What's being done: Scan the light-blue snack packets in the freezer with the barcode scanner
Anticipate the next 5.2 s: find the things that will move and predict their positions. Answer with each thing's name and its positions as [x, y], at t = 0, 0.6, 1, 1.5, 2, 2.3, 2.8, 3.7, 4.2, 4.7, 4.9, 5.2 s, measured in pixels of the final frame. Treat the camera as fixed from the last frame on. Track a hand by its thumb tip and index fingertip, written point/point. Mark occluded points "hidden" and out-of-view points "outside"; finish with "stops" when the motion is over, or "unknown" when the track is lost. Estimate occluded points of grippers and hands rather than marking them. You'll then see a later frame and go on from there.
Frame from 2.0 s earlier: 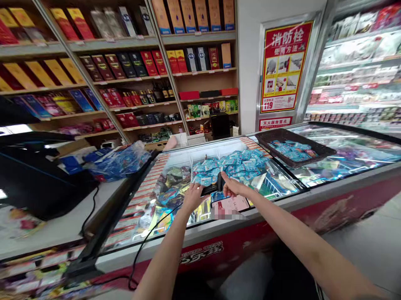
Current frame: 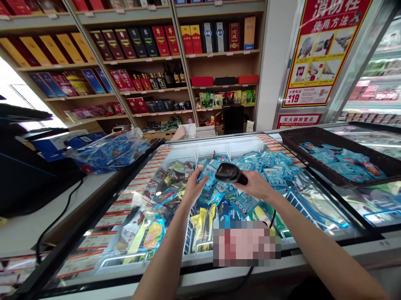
black barcode scanner: [231, 174] [225, 179] [225, 179] [224, 179] [225, 179] [225, 179] [225, 178] [227, 181] [230, 182] [238, 178] [248, 173] [287, 174]
light-blue snack packet: [208, 173] [205, 174] [206, 173] [205, 173] [205, 174] [206, 175] [207, 174] [207, 175] [202, 175] [188, 179] [182, 183] hidden
left hand: [208, 176]/[209, 170] [206, 177]/[204, 171] [207, 177]/[205, 172] [206, 177]/[205, 172] [207, 177]/[205, 172] [207, 177]/[206, 172] [208, 177]/[207, 172] [208, 178]/[207, 170] [202, 176]/[200, 170] [185, 179]/[181, 174] [182, 180]/[176, 174] [189, 177]/[186, 172]
right hand: [235, 183]/[238, 182] [229, 188]/[233, 185] [230, 188]/[233, 185] [229, 190]/[232, 185] [230, 190]/[233, 185] [230, 189]/[234, 185] [232, 187]/[231, 178] [235, 190]/[234, 180] [237, 190]/[237, 182] [246, 186]/[246, 180] [256, 181]/[255, 176] [295, 182]/[291, 173]

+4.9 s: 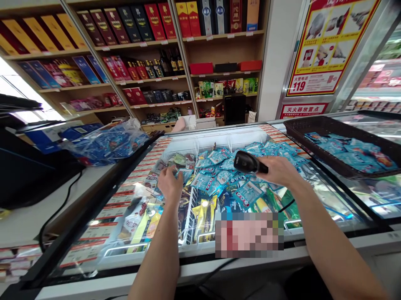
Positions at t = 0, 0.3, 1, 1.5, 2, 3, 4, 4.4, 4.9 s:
black barcode scanner: [250, 164] [291, 165] [230, 173] [233, 173] [232, 173] [230, 174] [231, 174] [231, 174] [234, 171]
light-blue snack packet: hidden hidden [201, 178] [199, 174] [204, 169] [207, 167] [202, 165] [192, 175] [191, 176]
left hand: [181, 172]/[174, 166] [187, 168]/[184, 163] [207, 183]/[197, 172] [200, 176]/[191, 165] [207, 173]/[199, 161] [206, 170]/[206, 162] [198, 169]/[196, 162] [188, 174]/[187, 168] [187, 175]/[189, 168]
right hand: [258, 172]/[257, 167] [300, 173]/[296, 163] [238, 179]/[236, 172] [241, 182]/[238, 172] [240, 181]/[237, 171] [238, 183]/[238, 173] [239, 183]/[238, 173] [240, 183]/[239, 174] [242, 180]/[241, 171]

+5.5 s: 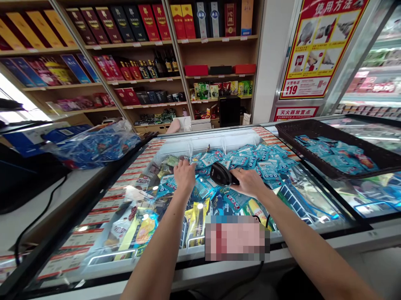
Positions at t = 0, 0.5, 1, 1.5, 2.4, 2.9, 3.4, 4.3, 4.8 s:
light-blue snack packet: [199, 169] [201, 168] [199, 164] [204, 164] [205, 165] [183, 172] [188, 178] hidden hidden
left hand: [194, 169]/[197, 165] [191, 166]/[191, 161] [197, 169]/[191, 156] [201, 171]/[201, 159] [201, 171]/[203, 159] [178, 174]/[175, 166] [187, 179]/[190, 172] [200, 177]/[191, 168] [199, 172]/[197, 166]

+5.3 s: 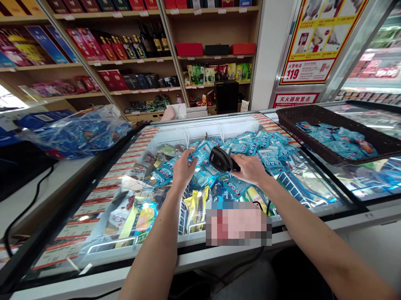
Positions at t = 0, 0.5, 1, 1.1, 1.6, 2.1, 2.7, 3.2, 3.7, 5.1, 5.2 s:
light-blue snack packet: [200, 155] [201, 154] [201, 154] [195, 153] [187, 162] hidden hidden hidden hidden hidden hidden
light-blue snack packet: hidden hidden hidden hidden hidden hidden [202, 159] [200, 156] [200, 154] [189, 159] [192, 159]
left hand: [197, 159]/[195, 152] [198, 160]/[197, 153] [197, 159]/[195, 152] [190, 158]/[187, 151] [191, 164]/[187, 156] [195, 160]/[194, 156] [208, 164]/[199, 157] [201, 164]/[193, 150] [195, 158]/[195, 150] [187, 160]/[184, 152] [192, 160]/[190, 153]

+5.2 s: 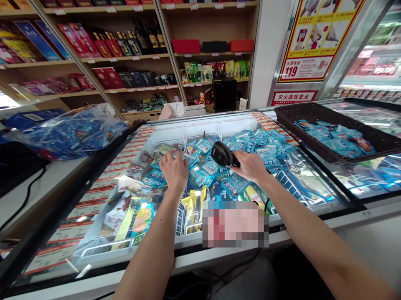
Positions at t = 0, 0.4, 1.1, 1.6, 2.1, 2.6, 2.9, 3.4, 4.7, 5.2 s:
black barcode scanner: [225, 156] [225, 155] [226, 155] [226, 155] [223, 157] [221, 162] [220, 164] [221, 161] [226, 152] [225, 153]
light-blue snack packet: hidden [207, 165] [206, 165] [191, 157] [192, 149] [194, 148] [193, 147] [185, 152] [179, 156] [179, 156]
left hand: [188, 160]/[186, 153] [214, 168]/[205, 160] [213, 170]/[204, 160] [198, 160]/[197, 157] [189, 155]/[185, 148] [190, 155]/[187, 149] [190, 155]/[187, 149] [182, 156]/[177, 148] [202, 146]/[200, 141] [209, 147]/[206, 142]
right hand: [231, 166]/[232, 156] [232, 165]/[233, 156] [232, 165]/[234, 156] [233, 164]/[235, 156] [231, 167]/[232, 158] [230, 170]/[229, 162] [229, 172]/[228, 164] [229, 170]/[229, 161] [234, 162]/[234, 153] [232, 163]/[234, 155]

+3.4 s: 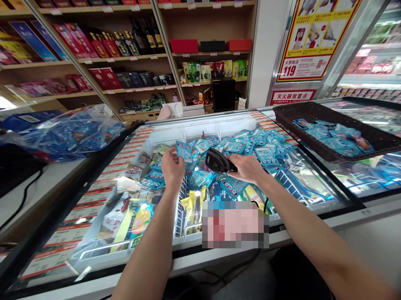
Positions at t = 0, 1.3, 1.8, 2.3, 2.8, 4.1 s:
black barcode scanner: [221, 162] [225, 152] [224, 153] [223, 155] [219, 161] [228, 150]
light-blue snack packet: hidden [205, 145] [206, 145] [196, 144] [192, 147] [181, 157]
left hand: [181, 157]/[176, 149] [201, 146]/[199, 141] [208, 148]/[205, 142] [192, 147]/[190, 144] [189, 150]/[187, 147] [177, 156]/[173, 149]
right hand: [229, 171]/[228, 162] [233, 162]/[233, 153] [231, 163]/[233, 155] [231, 165]/[233, 156] [227, 170]/[228, 160] [235, 160]/[237, 153]

